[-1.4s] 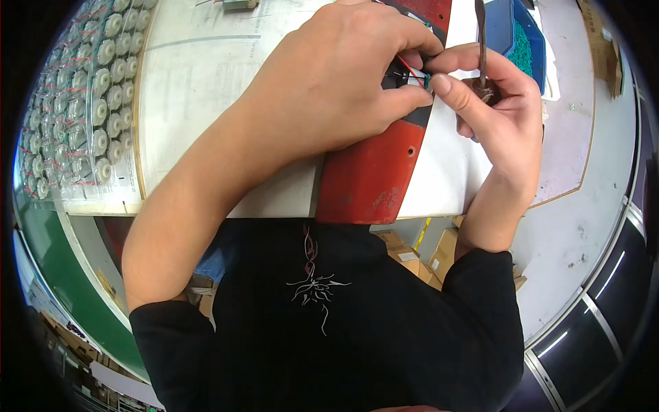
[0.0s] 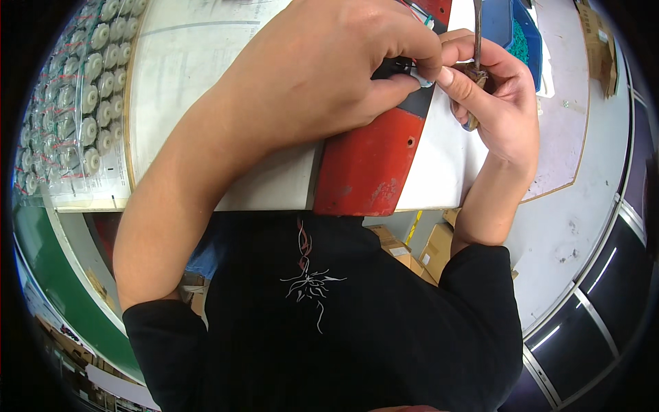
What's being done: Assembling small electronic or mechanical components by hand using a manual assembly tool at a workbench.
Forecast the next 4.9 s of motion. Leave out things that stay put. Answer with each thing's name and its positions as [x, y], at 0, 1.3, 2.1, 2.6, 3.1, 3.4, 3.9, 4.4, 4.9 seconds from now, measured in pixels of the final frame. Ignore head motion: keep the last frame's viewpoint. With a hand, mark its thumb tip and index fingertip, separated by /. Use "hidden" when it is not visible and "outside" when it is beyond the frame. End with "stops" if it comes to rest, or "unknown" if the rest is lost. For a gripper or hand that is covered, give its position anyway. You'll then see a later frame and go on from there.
flat-blade screwdriver: [477, 62] [481, 57] [435, 67] [432, 70] [429, 74] [420, 65] [425, 96] [526, 40] [515, 41]
small silver motor with wires: [421, 75] [419, 70] [424, 70] [421, 72] [421, 73] [419, 70] [414, 61] [413, 34] [413, 34]
small silver motor with wires: hidden hidden hidden hidden hidden hidden hidden outside [407, 94]
left hand: [418, 80]/[425, 67] [431, 82]/[429, 56] [431, 80]/[427, 64] [437, 86]/[440, 60] [426, 86]/[434, 69] [422, 85]/[427, 66] outside outside [396, 108]/[415, 81]
right hand: [437, 71]/[436, 59] [438, 74]/[446, 61] [434, 65]/[446, 87] [434, 68]/[442, 95] [429, 73]/[444, 105] [424, 62]/[450, 98] [409, 71]/[412, 47] [513, 42]/[518, 35] [504, 38]/[505, 37]

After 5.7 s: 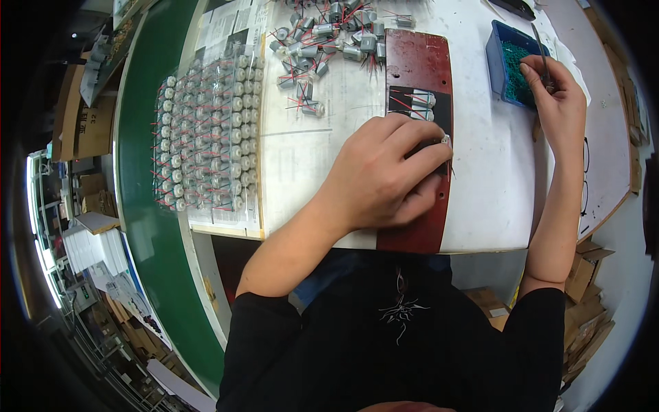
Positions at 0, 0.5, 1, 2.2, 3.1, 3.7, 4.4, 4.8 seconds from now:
flat-blade screwdriver: [544, 64] [556, 65] [482, 115] [472, 114] [468, 117] [467, 113] [478, 112] [482, 149]
small silver motor with wires: [444, 141] hidden hidden [432, 134] [434, 152] [438, 150] [441, 149] [445, 148]
tiny green component: hidden hidden [438, 137] [451, 144] [441, 150] stops
left hand: [431, 175]/[448, 152] [433, 162]/[435, 146] [429, 149]/[427, 135] [421, 151]/[417, 135] [429, 160]/[425, 128] [427, 161]/[424, 133] [438, 161]/[436, 137] [439, 159]/[440, 140]
right hand: [525, 65]/[526, 58] [528, 65]/[531, 60] [446, 141]/[445, 130] [454, 143]/[453, 131] [443, 152]/[446, 140] [446, 147]/[450, 140] [451, 150]/[460, 141] [475, 159]/[497, 160]

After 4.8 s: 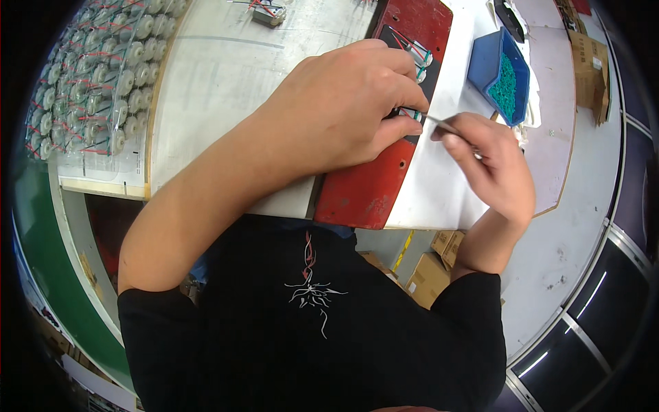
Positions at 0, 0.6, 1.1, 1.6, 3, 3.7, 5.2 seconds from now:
flat-blade screwdriver: [449, 129] [426, 112] [421, 119] [430, 117] [494, 76] [512, 76] [548, 96]
small silver motor with wires: [410, 114] [411, 113] [411, 116] [411, 118] [417, 75] stops
small silver motor with wires: hidden hidden hidden hidden [375, 81] [392, 103] [404, 107]
left hand: [407, 124]/[415, 105] [408, 120]/[410, 103] [408, 119]/[409, 106] [403, 128]/[411, 106] [352, 89]/[364, 60] [376, 109]/[388, 90] [392, 77]/[397, 69]
right hand: [443, 137]/[457, 144] [426, 109]/[440, 134] [427, 109]/[447, 149] [429, 119]/[440, 136] [488, 77]/[491, 70] [501, 71]/[501, 69] [532, 76]/[533, 70]

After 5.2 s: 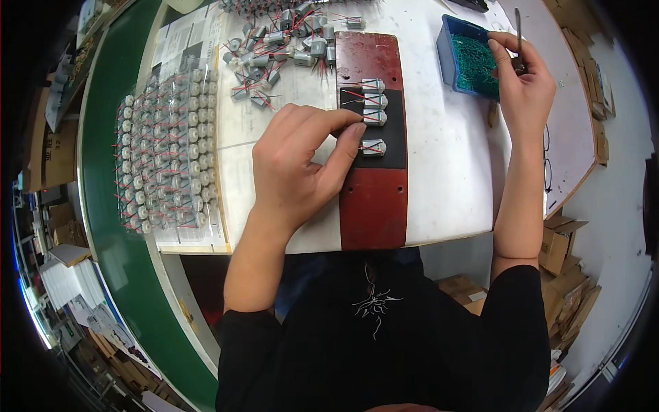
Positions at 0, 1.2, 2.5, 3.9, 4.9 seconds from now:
flat-blade screwdriver: [519, 51] [438, 118] [422, 113] [405, 134] [406, 130]
small silver motor with wires: [374, 147] hidden [377, 146] [387, 145] [387, 142]
tiny green component: hidden [381, 137] [392, 142] stops
left hand: [356, 130]/[354, 123] [369, 145]/[370, 140] [374, 155]/[369, 130] [383, 150]/[384, 133] [381, 147]/[383, 128]
right hand: [491, 43]/[493, 36] [392, 144]/[388, 130] [394, 141]/[399, 132] [406, 132]/[429, 135] [405, 127]/[432, 138]

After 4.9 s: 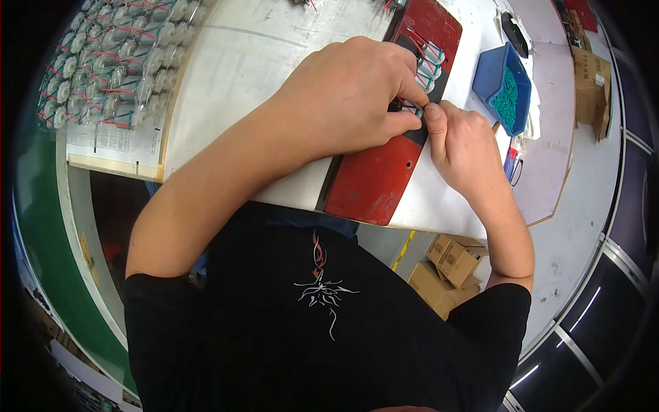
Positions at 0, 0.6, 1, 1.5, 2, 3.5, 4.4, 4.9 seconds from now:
flat-blade screwdriver: [421, 108] [418, 114] [423, 112] [427, 111] [428, 109] [512, 98] [528, 94] [533, 122]
small silver motor with wires: [411, 111] [411, 112] [411, 112] [411, 109] [417, 112] [418, 86] stops
left hand: [403, 113]/[412, 95] [405, 119]/[413, 98] [404, 117]/[413, 97] [406, 114]/[411, 97] [409, 119]/[408, 106] [408, 85]/[415, 63] [388, 156]/[407, 133] [398, 122]/[419, 104]
right hand: [427, 105]/[438, 128] [423, 115]/[436, 136] [427, 110]/[437, 136] [430, 109]/[440, 142] [426, 110]/[442, 135] [504, 88]/[505, 83] [512, 86]/[516, 80] [489, 101]/[486, 92]

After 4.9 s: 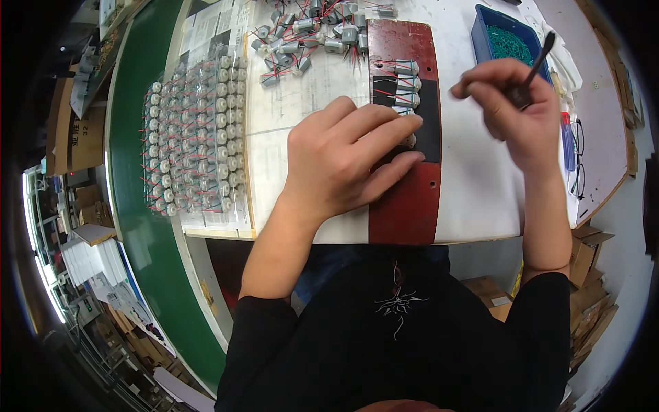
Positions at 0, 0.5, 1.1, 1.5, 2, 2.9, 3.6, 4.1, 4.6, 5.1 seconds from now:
flat-blade screwdriver: [530, 76] [483, 126] [491, 92] [456, 114] [463, 110] [458, 110] [470, 143] [452, 133] [451, 132] [451, 140]
small silver motor with wires: [408, 141] [406, 141] [403, 141] [411, 144] [421, 149] [423, 145] [428, 144] stops
tiny green component: [453, 95] [414, 139] [438, 115] [426, 146] [433, 143] stops
left hand: [405, 151]/[410, 129] [401, 147]/[405, 134] [396, 149]/[398, 132] [410, 160]/[413, 149] [411, 154]/[406, 145] [419, 152]/[415, 138] [423, 151]/[423, 134] stops
right hand: [475, 87]/[469, 78] [423, 148]/[420, 133] [446, 115]/[446, 107] [434, 145]/[435, 139] [436, 140]/[438, 132] [432, 137]/[439, 129] [460, 151]/[474, 144] [448, 133]/[476, 139] [449, 129]/[473, 136] [449, 139]/[474, 149]

